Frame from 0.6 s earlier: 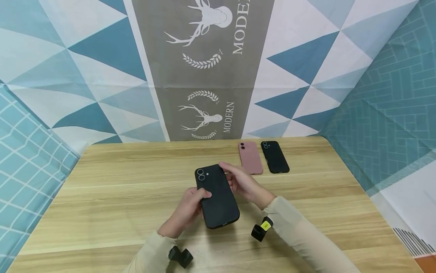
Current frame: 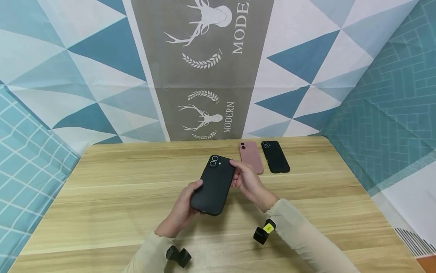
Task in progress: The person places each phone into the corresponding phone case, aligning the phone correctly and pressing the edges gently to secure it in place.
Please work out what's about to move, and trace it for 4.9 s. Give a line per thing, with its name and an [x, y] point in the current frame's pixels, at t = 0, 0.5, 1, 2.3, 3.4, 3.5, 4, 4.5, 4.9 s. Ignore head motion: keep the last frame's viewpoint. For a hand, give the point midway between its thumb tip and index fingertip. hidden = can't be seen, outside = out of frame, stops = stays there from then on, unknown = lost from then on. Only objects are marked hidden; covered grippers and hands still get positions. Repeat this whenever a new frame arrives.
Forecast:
phone in a black case: [213, 184] [208, 169] [206, 169] [220, 168] [220, 169] [219, 170] [218, 180] [213, 174] [214, 175]
left hand: [201, 186] [197, 184] [191, 185] [201, 187] [207, 190] [208, 191] [203, 190] [201, 188] [200, 188]
right hand: [225, 165] [229, 162] [226, 167] [211, 179] [216, 181] [216, 181] [222, 188] [221, 177] [221, 177]

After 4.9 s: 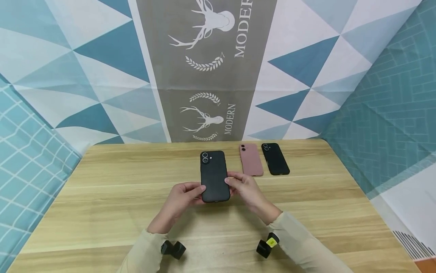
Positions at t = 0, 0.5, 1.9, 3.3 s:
phone in a black case: [215, 176] [216, 174] [215, 166] [214, 162]
left hand: [201, 188] [202, 185] [202, 176] [202, 171]
right hand: [222, 178] [222, 176] [221, 168] [220, 163]

